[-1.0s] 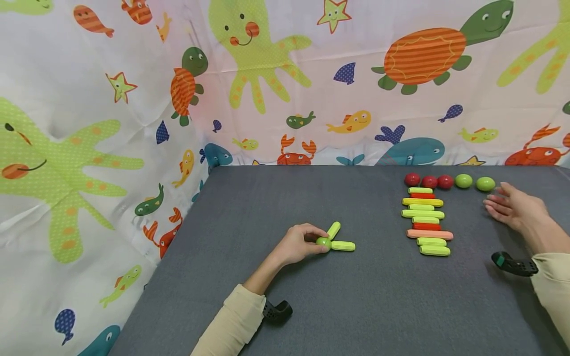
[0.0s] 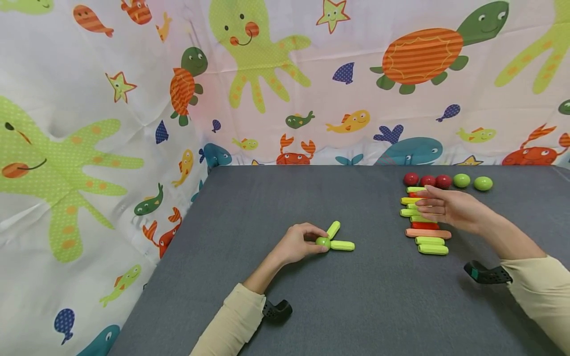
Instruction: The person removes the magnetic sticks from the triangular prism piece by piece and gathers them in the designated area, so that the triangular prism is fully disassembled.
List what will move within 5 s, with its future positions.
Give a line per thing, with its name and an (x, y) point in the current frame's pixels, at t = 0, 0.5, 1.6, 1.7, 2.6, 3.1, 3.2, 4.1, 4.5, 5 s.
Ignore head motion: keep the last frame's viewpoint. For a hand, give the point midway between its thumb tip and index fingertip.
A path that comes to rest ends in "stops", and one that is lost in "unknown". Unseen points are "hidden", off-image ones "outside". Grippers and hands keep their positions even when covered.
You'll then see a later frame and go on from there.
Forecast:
short lime-green magnetic stick: (342, 245) (342, 245) (339, 248) (340, 249) (346, 256) (359, 243) (364, 238) (411, 240) (432, 247) (444, 256)
right hand: (422, 191) (376, 210) (341, 245) (341, 247) (344, 254) (355, 241) (360, 235) (412, 233) (435, 240) (448, 250)

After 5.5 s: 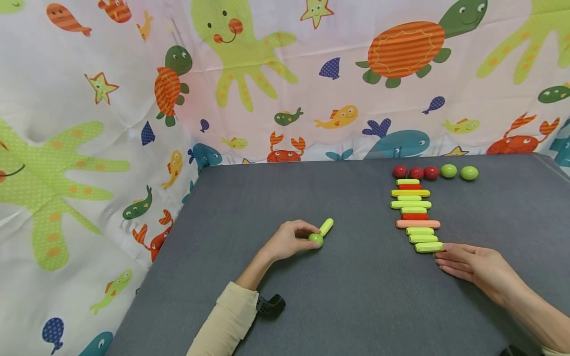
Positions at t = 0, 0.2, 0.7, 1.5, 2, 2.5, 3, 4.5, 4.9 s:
short lime-green magnetic stick: (326, 227) (326, 227) (326, 227) (326, 227) (326, 227) (326, 227) (326, 229) (369, 229) (397, 231)
right hand: (441, 245) (443, 245) (444, 236) (367, 219) (348, 218) (334, 218) (326, 219) (372, 216) (402, 218)

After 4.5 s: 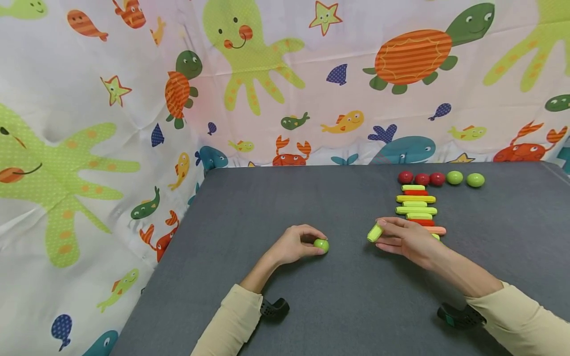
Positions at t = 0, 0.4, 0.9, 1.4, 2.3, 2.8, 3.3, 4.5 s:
short lime-green magnetic stick: (375, 233) (403, 236) (427, 250) (436, 261) stops
green magnetic ball: (322, 246) (321, 245) (321, 244) (322, 244) (324, 242) (332, 220) (352, 200) (386, 180)
left hand: (326, 245) (326, 245) (326, 244) (326, 244) (328, 240) (334, 213) (356, 194) (388, 176)
right hand: (378, 221) (408, 223) (436, 241) (445, 255) (454, 259) (453, 260) (455, 264) (459, 266)

